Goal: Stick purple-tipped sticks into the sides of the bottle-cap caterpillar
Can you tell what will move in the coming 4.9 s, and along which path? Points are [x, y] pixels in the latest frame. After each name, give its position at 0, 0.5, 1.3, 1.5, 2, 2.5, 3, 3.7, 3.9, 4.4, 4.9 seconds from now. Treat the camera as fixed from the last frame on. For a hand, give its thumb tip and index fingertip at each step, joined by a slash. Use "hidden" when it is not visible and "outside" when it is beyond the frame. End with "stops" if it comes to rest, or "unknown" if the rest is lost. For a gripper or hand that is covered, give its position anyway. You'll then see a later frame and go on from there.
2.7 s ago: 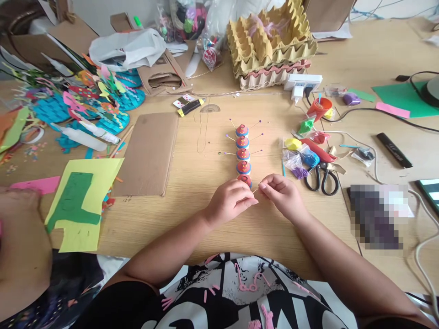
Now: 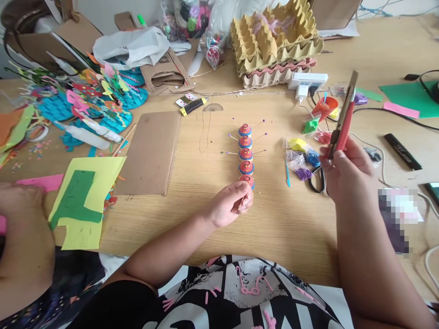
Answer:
red utility knife: [345, 117] [276, 172] [294, 167] [277, 183] [268, 186] [281, 174] [279, 176] [276, 179] [273, 184] [279, 176] [275, 184]
thin purple-tipped stick: [242, 201] [252, 193] [255, 188] [252, 186] stops
left hand: [250, 185]/[244, 199] [254, 190]/[251, 201] [253, 189]/[255, 198] [252, 186]/[257, 191] [249, 185]/[252, 192] stops
right hand: [332, 153]/[333, 136] [262, 194]/[265, 186] [273, 181]/[275, 177] [267, 188]/[268, 181] [261, 191]/[269, 189] [271, 179]/[280, 180] [267, 184]/[276, 184] [268, 184]/[276, 185] [266, 187]/[274, 187] [270, 183]/[278, 184] [266, 188]/[275, 187]

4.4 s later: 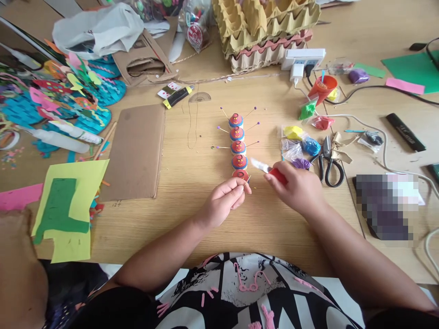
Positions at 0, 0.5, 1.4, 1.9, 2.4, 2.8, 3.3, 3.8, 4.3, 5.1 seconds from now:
red utility knife: [272, 172] [268, 182] [270, 181] [267, 184] [263, 187] [268, 179] stops
left hand: [243, 185]/[248, 193] [245, 185]/[245, 193] [241, 189]/[235, 196] [242, 185]/[245, 190] [241, 184]/[243, 186] [240, 184]/[242, 186] [241, 184]/[242, 187] [239, 182]/[244, 187] [240, 182]/[245, 189] [241, 183]/[245, 193]
right hand: [264, 178]/[274, 178] [261, 185]/[270, 182] stops

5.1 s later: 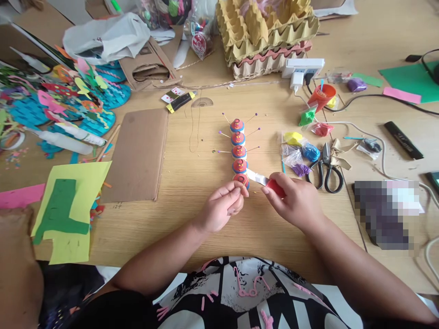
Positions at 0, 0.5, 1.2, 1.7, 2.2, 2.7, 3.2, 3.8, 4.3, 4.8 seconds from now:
red utility knife: [270, 184] [269, 182] [287, 173] [291, 178] stops
thin purple-tipped stick: [242, 187] [242, 185] [240, 197] [262, 199] [257, 195] [253, 192] [252, 196] [250, 193] [250, 193] [248, 184]
left hand: [242, 188]/[245, 197] [241, 189]/[239, 197] [244, 193]/[243, 200] [243, 187]/[260, 197] [223, 176]/[254, 175] [249, 204]/[254, 183] [248, 198]/[250, 197] [249, 196]/[249, 192] [247, 194]/[247, 193] [244, 182]/[245, 183]
right hand: [260, 191]/[268, 189] [263, 186]/[271, 184] [277, 173]/[281, 161] [269, 186]/[272, 194] [257, 200]/[259, 194] [254, 194]/[256, 198] [259, 187]/[255, 184] [264, 187]/[263, 182] [253, 194]/[253, 196] [250, 186]/[250, 189]

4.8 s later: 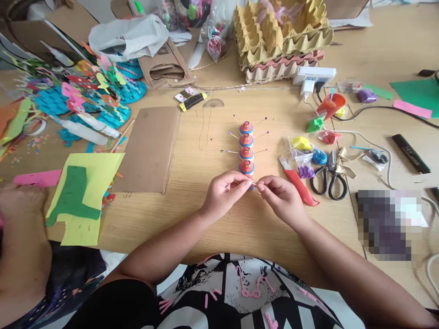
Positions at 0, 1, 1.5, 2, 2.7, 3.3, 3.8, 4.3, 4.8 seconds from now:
thin purple-tipped stick: [254, 185] [254, 161] stops
left hand: [251, 182]/[252, 183] [253, 157]/[252, 160] [249, 157]/[253, 160] [253, 162]/[254, 160] [252, 161]/[253, 159] [251, 159]/[253, 161] [251, 159]/[252, 162] [249, 156]/[252, 157] [254, 162]/[253, 160]
right hand: [256, 186]/[256, 189] [258, 161]/[256, 165] stops

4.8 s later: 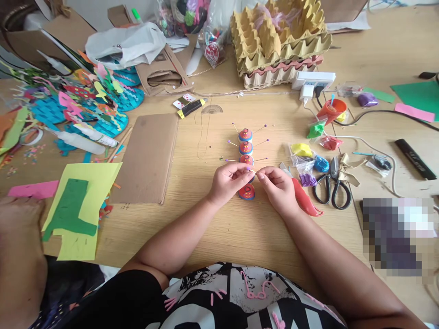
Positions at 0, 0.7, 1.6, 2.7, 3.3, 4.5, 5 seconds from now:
thin purple-tipped stick: [252, 173] [229, 162] [232, 171] stops
left hand: [254, 172]/[253, 170] [229, 159]/[223, 163] [233, 170]/[228, 173] [234, 172]/[230, 173] [232, 172]/[228, 174] [233, 173]/[231, 175] [234, 174]/[231, 176]
right hand: [258, 174]/[256, 177] [247, 178]/[247, 166] stops

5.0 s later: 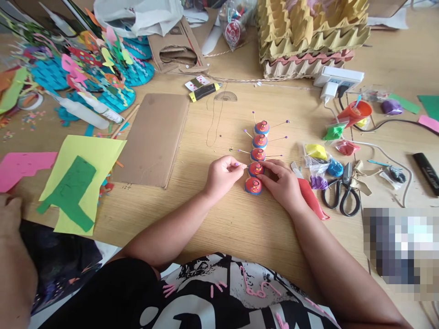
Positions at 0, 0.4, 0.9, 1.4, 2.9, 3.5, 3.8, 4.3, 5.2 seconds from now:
thin purple-tipped stick: [243, 166] [243, 167] [243, 166] [243, 167] [245, 157] stops
thin purple-tipped stick: hidden hidden hidden hidden hidden hidden hidden [371, 98] [270, 191]
left hand: [244, 167]/[241, 169] [244, 168]/[242, 169] [245, 168]/[244, 169] [245, 167]/[241, 169] [269, 214]/[260, 210] [270, 222]/[260, 216] [269, 221]/[260, 216] [269, 222]/[259, 217] [271, 197]/[264, 202]
right hand: [257, 174]/[256, 162] [257, 174]/[255, 162] [257, 174]/[256, 162] [257, 174]/[254, 162] [294, 160]/[288, 156] [364, 109]/[371, 110] [350, 114]/[363, 115] [361, 102]/[373, 107] [274, 192]/[268, 194]

